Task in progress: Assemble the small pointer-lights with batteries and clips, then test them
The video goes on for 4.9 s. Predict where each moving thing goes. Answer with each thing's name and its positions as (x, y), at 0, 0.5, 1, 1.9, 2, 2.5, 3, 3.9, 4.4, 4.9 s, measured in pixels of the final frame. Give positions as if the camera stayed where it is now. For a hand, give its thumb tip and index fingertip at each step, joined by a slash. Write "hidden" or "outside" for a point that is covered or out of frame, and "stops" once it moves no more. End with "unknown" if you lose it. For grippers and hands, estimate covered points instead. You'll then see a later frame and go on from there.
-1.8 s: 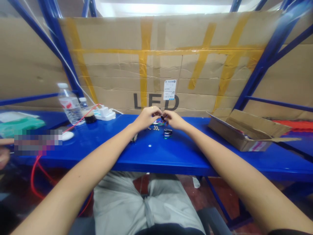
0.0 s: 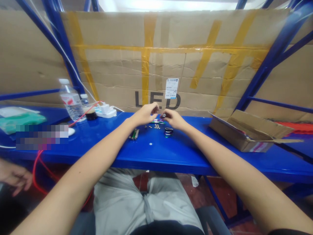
small black pointer-light: (163, 116) (164, 115) (160, 125) (165, 119) (165, 119) (162, 120) (163, 121) (163, 117) (153, 108) (144, 104)
left hand: (156, 115)/(159, 112) (147, 126)/(151, 127) (150, 128)/(151, 128) (163, 121)/(163, 121) (162, 121)/(163, 119) (148, 128)/(151, 129) (150, 124)/(152, 124) (161, 118)/(163, 117) (154, 105)/(155, 104) (147, 103)/(147, 100)
right hand: (163, 119)/(162, 117) (161, 118)/(163, 119) (161, 131)/(158, 128) (161, 124)/(161, 124) (162, 124)/(161, 123) (163, 124)/(160, 122) (164, 124)/(161, 123) (161, 123)/(160, 121) (160, 120)/(159, 116) (147, 126)/(145, 128)

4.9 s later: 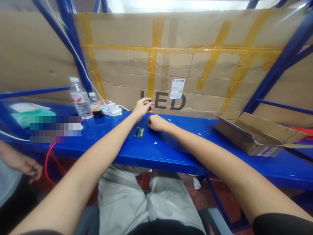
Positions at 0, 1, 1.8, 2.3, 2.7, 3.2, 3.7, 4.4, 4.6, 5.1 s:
small black pointer-light: (150, 104) (162, 112) (164, 114) (166, 113) (165, 114) (165, 115) (166, 113) (147, 109) (148, 111) (152, 107)
left hand: (153, 103)/(152, 100) (163, 113)/(164, 117) (164, 115)/(164, 117) (166, 114)/(166, 114) (165, 116)/(166, 115) (165, 115)/(165, 116) (166, 113)/(165, 115) (150, 114)/(151, 111) (151, 115)/(151, 112) (154, 110)/(155, 106)
right hand: (151, 125)/(149, 127) (167, 114)/(165, 115) (164, 118)/(170, 121) (164, 117)/(170, 119) (165, 117)/(170, 120) (165, 118)/(171, 121) (167, 115)/(171, 116) (172, 123)/(169, 123) (175, 127)/(173, 126) (173, 135)/(179, 131)

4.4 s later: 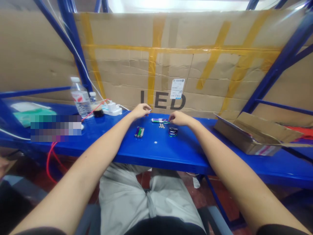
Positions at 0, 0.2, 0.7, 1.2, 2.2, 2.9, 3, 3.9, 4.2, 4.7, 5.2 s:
small black pointer-light: (148, 108) (148, 111) (153, 106) (157, 109) (162, 111) (161, 112) (161, 111) (160, 113) (159, 113) (159, 113) (160, 116)
metal carabiner clip: (173, 129) (173, 129) (173, 129) (171, 127) (168, 115) (166, 115) stops
left hand: (150, 114)/(151, 110) (151, 114)/(152, 112) (154, 110)/(156, 106) (158, 112)/(161, 106) (160, 111)/(164, 111) (161, 112)/(163, 111) (161, 112)/(162, 111) (161, 114)/(163, 114) (160, 114)/(162, 114) (161, 114)/(162, 114) (160, 117)/(163, 119)
right hand: (172, 123)/(169, 123) (175, 126)/(174, 126) (173, 134)/(179, 130) (174, 131)/(176, 130) (168, 115)/(165, 113) (164, 111)/(166, 113) (166, 110)/(166, 113) (166, 112)/(166, 114) (165, 114)/(166, 116) (164, 113)/(166, 115) (164, 117)/(163, 118)

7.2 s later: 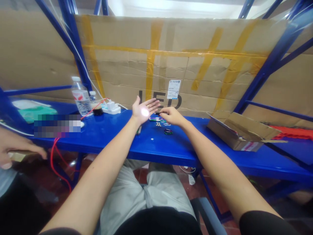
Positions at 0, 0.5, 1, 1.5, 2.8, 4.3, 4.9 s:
left hand: (145, 94)/(157, 98) (144, 94)/(158, 100) (143, 93)/(158, 99) (140, 94)/(155, 99) (137, 96)/(154, 100) (140, 134)/(146, 124) (142, 133)/(146, 125)
right hand: (161, 115)/(159, 118) (162, 114)/(160, 117) (162, 113)/(160, 117) (161, 114)/(158, 117) (162, 114)/(161, 117) (160, 112)/(157, 109) (163, 113)/(160, 113)

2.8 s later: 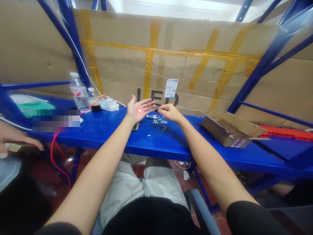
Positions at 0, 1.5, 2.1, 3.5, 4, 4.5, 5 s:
small purple pointer-light: hidden (138, 125) (138, 124) (143, 109) (149, 111) stops
left hand: (135, 94)/(152, 98) (137, 130)/(143, 121) (140, 130)/(144, 122) (143, 110)/(146, 110) (151, 113)/(153, 113) stops
right hand: (159, 112)/(158, 115) (157, 110)/(155, 107) (160, 111)/(157, 110) (143, 124)/(144, 124) (150, 114)/(153, 109) (157, 118)/(157, 118) (156, 121)/(154, 121)

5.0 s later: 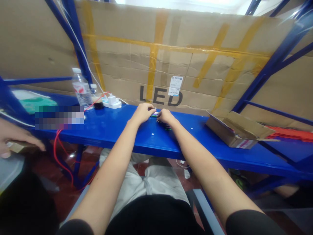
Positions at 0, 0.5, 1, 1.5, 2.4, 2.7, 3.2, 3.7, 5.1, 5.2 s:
small purple pointer-light: (153, 109) (153, 109) (152, 110) (155, 109) (161, 111) (160, 111) (159, 109) (159, 109) stops
left hand: (155, 110)/(156, 110) (154, 110)/(155, 111) (154, 111)/(154, 111) (156, 109)/(157, 109) (150, 120)/(151, 121) (152, 115)/(154, 115) (156, 110)/(158, 109) (157, 112)/(159, 110) (148, 114)/(152, 114) (147, 117)/(151, 117)
right hand: (158, 120)/(157, 120) (158, 113)/(156, 112) (157, 120)/(156, 119) (154, 114)/(150, 110) (158, 113)/(156, 112) (159, 113)/(157, 112) (159, 114)/(154, 112) (157, 114)/(156, 111) (160, 113)/(158, 110) (160, 113)/(158, 110)

